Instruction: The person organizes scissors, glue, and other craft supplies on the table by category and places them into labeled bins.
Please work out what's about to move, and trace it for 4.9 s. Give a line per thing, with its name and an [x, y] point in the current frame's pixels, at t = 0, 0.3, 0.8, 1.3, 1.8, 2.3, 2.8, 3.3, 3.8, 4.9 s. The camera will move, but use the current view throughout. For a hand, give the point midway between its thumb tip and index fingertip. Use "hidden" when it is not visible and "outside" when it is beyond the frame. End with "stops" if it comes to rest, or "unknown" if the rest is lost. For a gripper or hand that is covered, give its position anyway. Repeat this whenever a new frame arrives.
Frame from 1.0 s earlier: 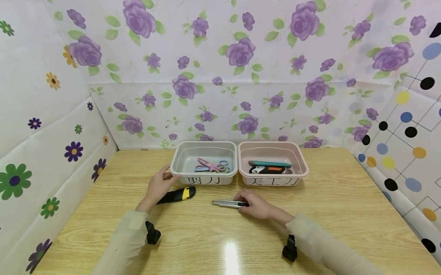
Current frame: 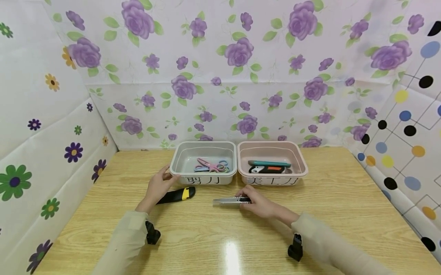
silver utility knife with black end: [232, 201] [236, 198] [240, 192] [243, 184] [250, 175] [261, 165] [266, 162] [265, 164] [266, 165] hidden
right hand: [235, 199] [238, 196] [242, 191] [245, 183] [252, 175] [262, 165] [269, 161] [268, 162] [268, 164] [246, 162]

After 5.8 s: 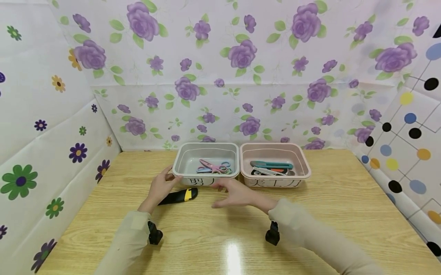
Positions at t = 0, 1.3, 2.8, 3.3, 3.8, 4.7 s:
black and yellow utility knife: [178, 196] [178, 196] [187, 205] [199, 203] [215, 200] [238, 187]
right hand: [209, 195] [188, 194] [197, 204] [209, 201] [224, 197] [246, 185]

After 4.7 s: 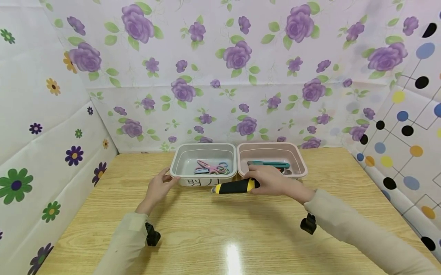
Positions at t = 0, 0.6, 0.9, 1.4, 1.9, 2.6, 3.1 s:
black and yellow utility knife: [235, 187] [249, 169] [255, 163] [266, 158] stops
right hand: [243, 185] [256, 169] [261, 163] [273, 158] stops

